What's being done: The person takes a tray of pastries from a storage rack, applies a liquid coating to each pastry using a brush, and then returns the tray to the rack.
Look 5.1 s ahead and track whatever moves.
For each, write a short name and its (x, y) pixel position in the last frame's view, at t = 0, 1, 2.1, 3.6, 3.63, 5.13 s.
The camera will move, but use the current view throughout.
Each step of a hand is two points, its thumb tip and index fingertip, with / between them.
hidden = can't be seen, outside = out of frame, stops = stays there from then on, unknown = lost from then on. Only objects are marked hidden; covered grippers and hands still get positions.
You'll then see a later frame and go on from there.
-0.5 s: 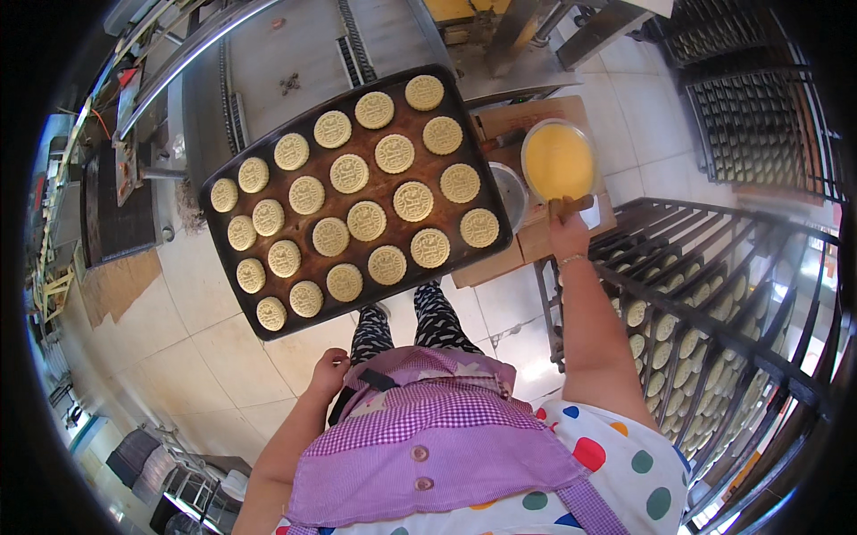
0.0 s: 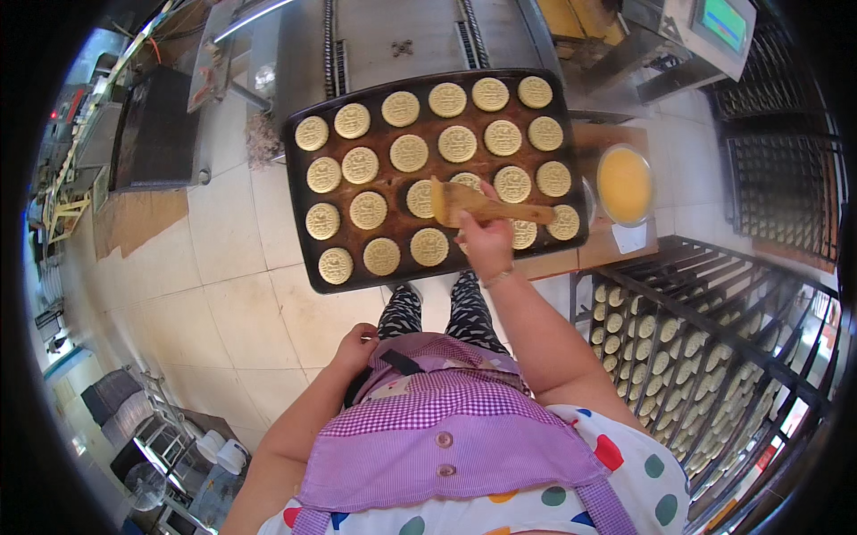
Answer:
wooden-handled pastry brush: (487, 207) (573, 185) (568, 230) (482, 77) (481, 87) (324, 236)
left hand: (377, 340)/(374, 332) (338, 351)/(334, 343) (358, 340)/(351, 327) (397, 332)/(390, 325) (398, 335)/(391, 327) (359, 353)/(355, 348)
right hand: (464, 216)/(475, 190) (554, 180)/(572, 174) (550, 235)/(558, 223) (481, 92)/(482, 91) (476, 115)/(475, 114) (326, 262)/(322, 248)

